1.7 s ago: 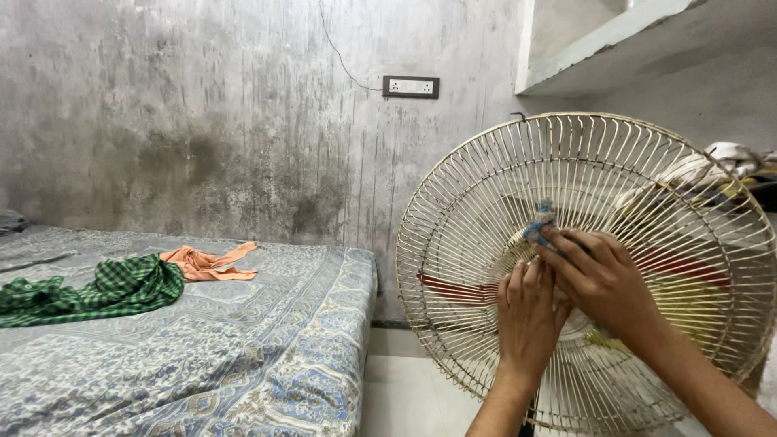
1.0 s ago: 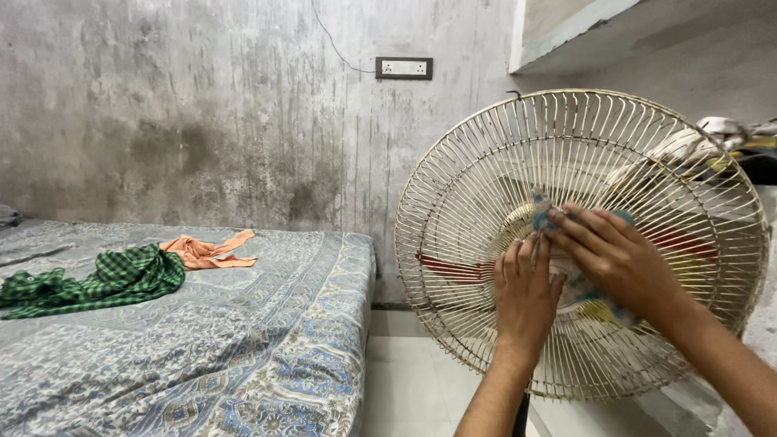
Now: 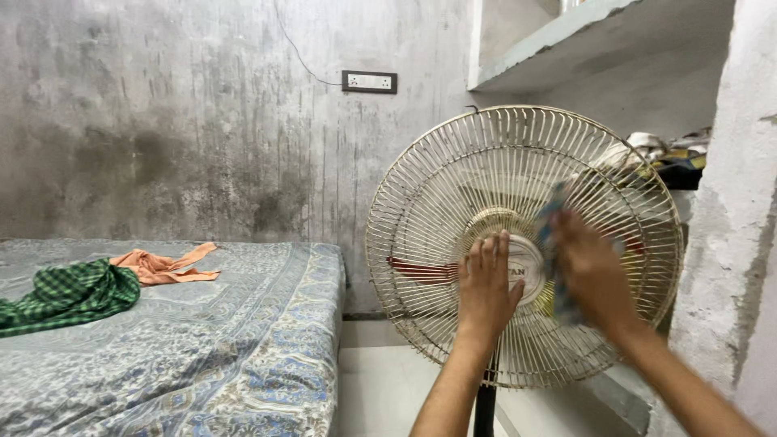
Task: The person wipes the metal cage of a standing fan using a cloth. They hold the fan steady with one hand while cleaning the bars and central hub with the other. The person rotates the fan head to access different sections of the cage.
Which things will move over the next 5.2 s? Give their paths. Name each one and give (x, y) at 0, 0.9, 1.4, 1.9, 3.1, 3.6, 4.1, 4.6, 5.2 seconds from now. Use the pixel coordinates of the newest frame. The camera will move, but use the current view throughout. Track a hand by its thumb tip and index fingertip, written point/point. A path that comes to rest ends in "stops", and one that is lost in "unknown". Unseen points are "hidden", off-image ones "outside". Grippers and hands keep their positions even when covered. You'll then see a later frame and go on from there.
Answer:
blue and white patterned cloth: (561, 252) (435, 185) (464, 228) (430, 197) (416, 194) (485, 236) (396, 212) (429, 222) (415, 225)
standing fan with cream metal cage: (510, 269) (509, 274) (520, 273) (523, 272) stops
left hand: (522, 283)/(501, 231) (431, 207)/(394, 172) (434, 208)/(397, 180) (424, 217)/(398, 181) (415, 221)/(400, 187) (419, 226)/(388, 192) (411, 265)/(403, 242) (418, 262)/(381, 241) (407, 258)/(380, 238)
right hand: (564, 254)/(555, 218) (420, 138)/(418, 127) (448, 217)/(444, 183) (414, 157)/(411, 139) (389, 168)/(405, 161) (473, 276)/(452, 232) (377, 219)/(385, 182) (420, 257)/(413, 214) (403, 235)/(390, 206)

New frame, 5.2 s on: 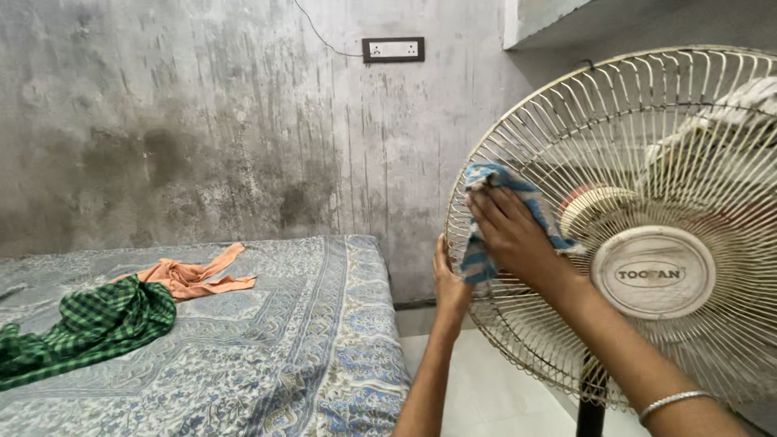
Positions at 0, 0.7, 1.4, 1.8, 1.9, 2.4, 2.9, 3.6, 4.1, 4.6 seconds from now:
blue and white patterned cloth: (504, 218) (532, 248) (625, 307) (739, 267) outside (722, 384) (701, 363) (706, 390) (675, 425) (610, 403)
standing fan with cream metal cage: (652, 272) (655, 277) (653, 273) (642, 273) (642, 266) (627, 259) (633, 257) (632, 247) (615, 235) (614, 230)
left hand: (483, 258)/(440, 233) (484, 277)/(440, 250) (518, 319)/(497, 277) (611, 347)/(633, 305) (620, 369)/(638, 316) (617, 376)/(620, 322) (620, 373)/(624, 322) (602, 425)/(615, 366) (612, 434)/(581, 384) (605, 436)/(580, 376)
right hand: (486, 232)/(470, 197) (524, 262)/(488, 236) (620, 355)/(578, 325) (688, 301)/(710, 269) (678, 245)/(726, 202) (678, 409)/(693, 367) (638, 375)/(663, 355) (652, 392)/(672, 376) (720, 416)/(698, 406) (635, 396)/(615, 385)

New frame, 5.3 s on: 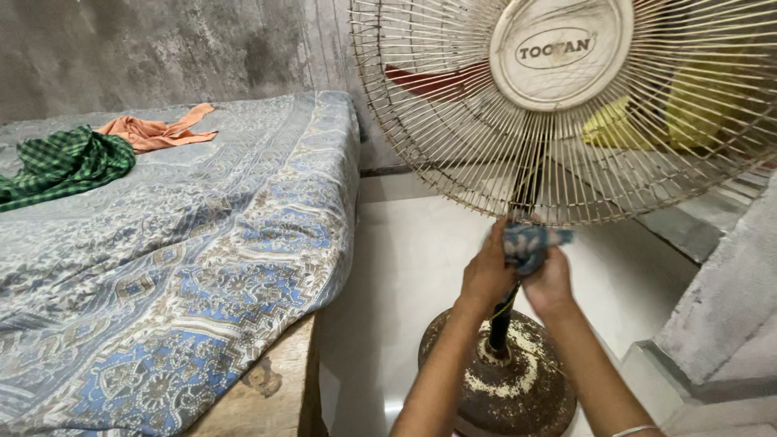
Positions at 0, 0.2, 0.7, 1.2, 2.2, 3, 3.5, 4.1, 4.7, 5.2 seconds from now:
blue and white patterned cloth: (529, 246) (536, 255) (723, 191) (648, 183) outside outside outside (776, 2) (754, 42) (650, 113)
standing fan with cream metal cage: (559, 47) (549, 49) (541, 51) (544, 54) (535, 61) (537, 70) stops
left hand: (516, 267)/(502, 214) (504, 266)/(497, 215) (526, 242)/(538, 218) (537, 226)/(546, 165) (595, 99)/outside (584, 103)/(583, 14) (579, 111)/(588, 3) (583, 107)/(589, 5) stops
right hand: (555, 230)/(539, 224) (579, 235)/(570, 227) (654, 186)/(687, 169) (647, 181)/(664, 168) outside outside outside (738, 23)/outside (686, 54)/(717, 17) (606, 120)/(624, 78)

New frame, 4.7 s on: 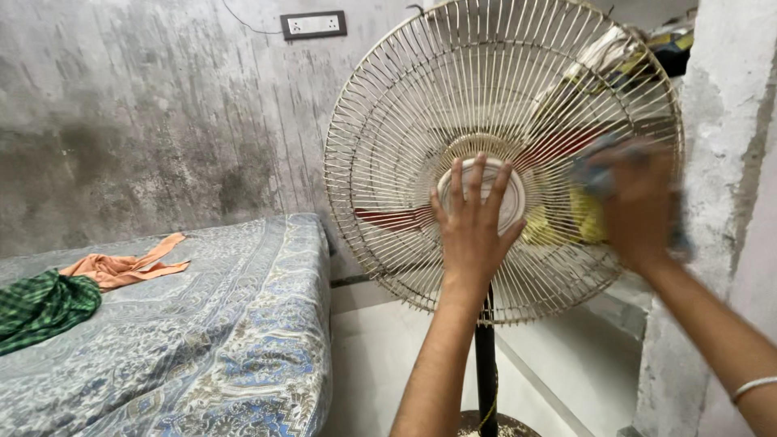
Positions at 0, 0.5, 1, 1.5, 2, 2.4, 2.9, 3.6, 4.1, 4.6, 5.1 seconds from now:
blue and white patterned cloth: (625, 180) (569, 229) (627, 200) (616, 86) (659, 113) (561, 219) (526, 246) (580, 213) (562, 254) (634, 193) (579, 199)
left hand: (524, 224)/(507, 165) (522, 225)/(509, 163) (526, 226)/(511, 165) (519, 231)/(504, 171) (493, 242)/(506, 173) (487, 242)/(492, 167) (490, 248)/(499, 170) (480, 242)/(498, 173) (485, 252)/(500, 177) (497, 256)/(498, 168) (508, 247)/(490, 164)
right hand: (583, 185)/(596, 164) (538, 233)/(543, 205) (597, 204)/(615, 180) (540, 75)/(554, 23) (607, 107)/(624, 49) (514, 228)/(525, 201) (492, 251)/(521, 225) (521, 242)/(513, 215) (504, 271)/(504, 242) (614, 201)/(613, 191) (540, 214)/(518, 180)

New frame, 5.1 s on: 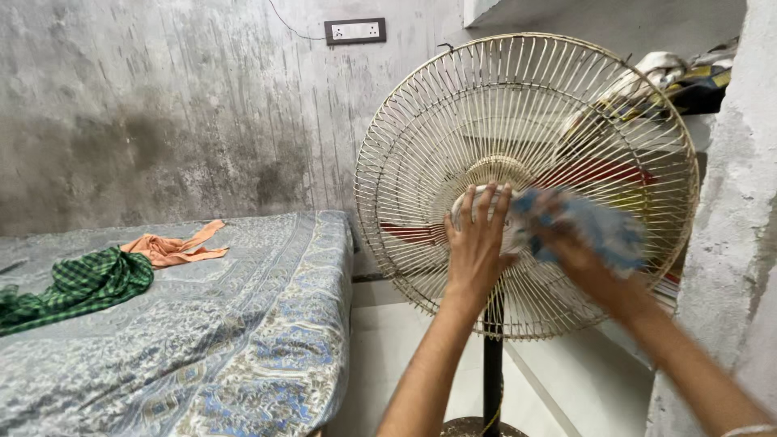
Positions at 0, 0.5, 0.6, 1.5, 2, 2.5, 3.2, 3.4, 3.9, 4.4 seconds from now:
blue and white patterned cloth: (585, 228) (574, 171) (582, 88) (573, 175) (621, 158) (664, 159) (501, 74) (495, 134) (504, 85) (435, 99)
left hand: (520, 264)/(507, 189) (521, 264)/(506, 190) (523, 268)/(508, 193) (532, 249)/(507, 192) (521, 246)/(504, 189) (524, 247)/(502, 189) (472, 195)/(442, 149) (457, 203)/(431, 151) (456, 200)/(428, 150) (442, 199)/(407, 153)
right hand: (550, 238)/(530, 207) (547, 182)/(514, 152) (532, 118)/(546, 60) (525, 208)/(528, 150) (578, 170)/(608, 121) (626, 169)/(681, 140) (444, 78)/(461, 45) (459, 160)/(461, 113) (462, 100)/(480, 59) (396, 110)/(404, 83)

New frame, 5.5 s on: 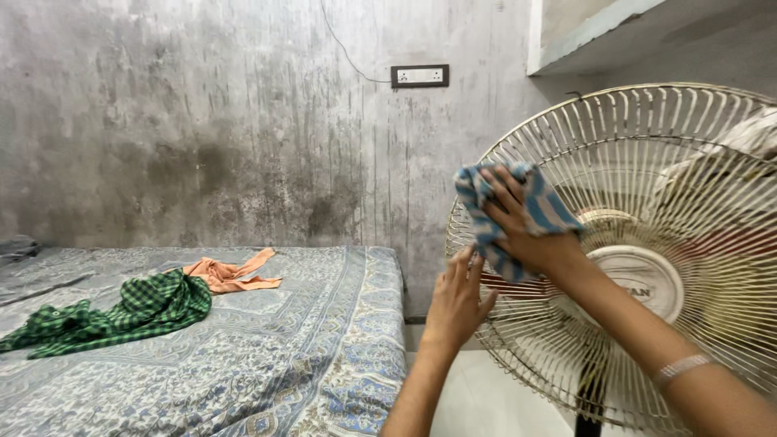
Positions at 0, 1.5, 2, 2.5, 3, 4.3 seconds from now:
blue and white patterned cloth: (512, 212) (704, 271) (767, 272) outside (643, 270) (751, 279)
standing fan with cream metal cage: (629, 290) (620, 281) (618, 280) (612, 280) (600, 277) (598, 279)
left hand: (497, 292)/(479, 252) (664, 309)/(610, 244) (659, 314)/(608, 245) (657, 313)/(610, 247) (544, 347)/(527, 288) (646, 316)/(633, 251)
right hand: (496, 240)/(485, 198) (647, 300)/(640, 241) (692, 304)/(734, 272) (762, 281)/outside (594, 305)/(612, 266) (686, 300)/(709, 255)

